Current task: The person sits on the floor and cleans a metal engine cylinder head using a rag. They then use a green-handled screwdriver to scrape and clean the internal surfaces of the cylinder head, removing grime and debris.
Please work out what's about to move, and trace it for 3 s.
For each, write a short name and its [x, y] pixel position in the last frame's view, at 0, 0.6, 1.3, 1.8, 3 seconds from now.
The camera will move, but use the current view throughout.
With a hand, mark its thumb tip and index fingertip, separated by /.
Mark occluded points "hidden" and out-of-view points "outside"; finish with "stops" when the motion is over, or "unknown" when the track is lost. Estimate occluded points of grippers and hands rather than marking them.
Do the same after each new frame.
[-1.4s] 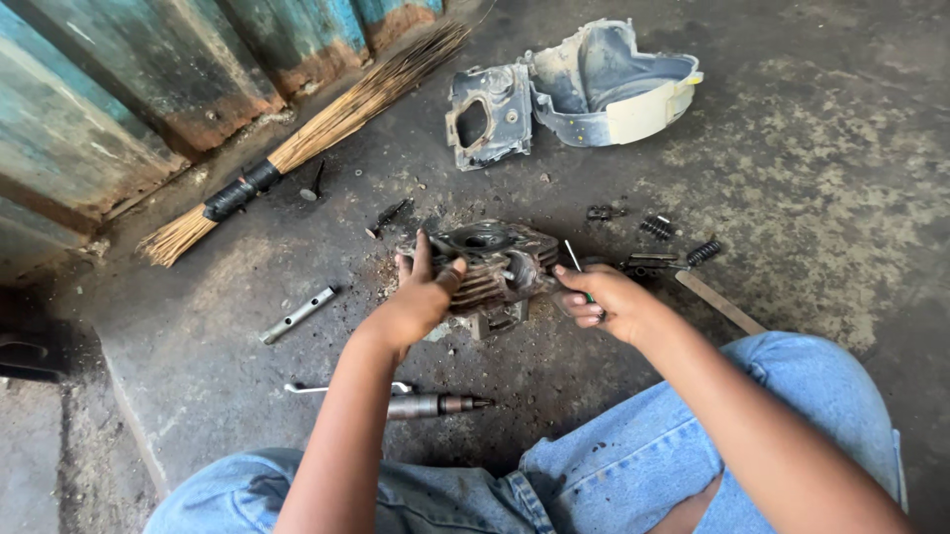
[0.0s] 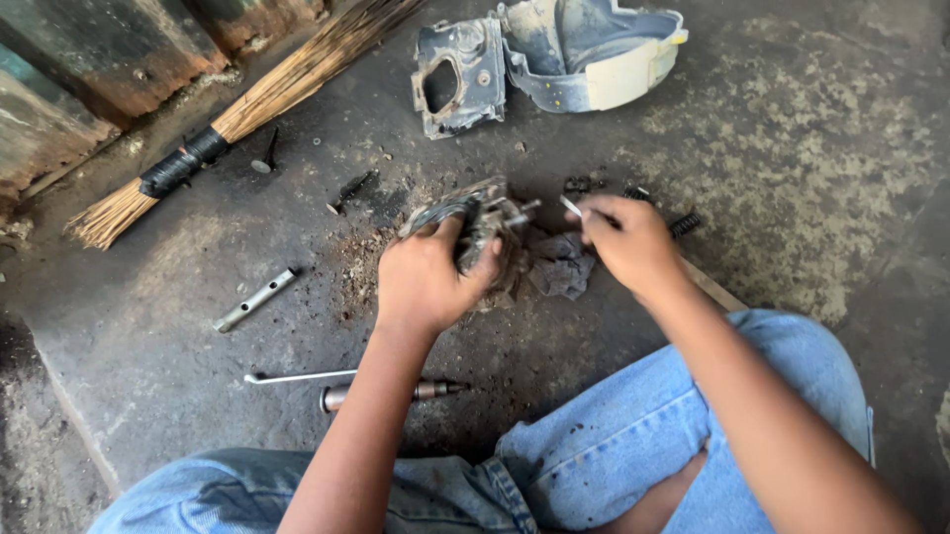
metal engine cylinder head: [472, 237] [453, 248] [478, 242] [480, 245] [472, 240]
green-handled screwdriver: [591, 220] [573, 257] [574, 285] [558, 296] [556, 285]
left hand: [496, 245]/[456, 219] [455, 242]/[418, 224] [512, 276]/[484, 219] [516, 288]/[487, 229] [501, 272]/[473, 223]
right hand: [582, 212]/[569, 211] [559, 266]/[543, 249] [557, 299]/[541, 286] [545, 311]/[531, 305] [545, 292]/[542, 285]

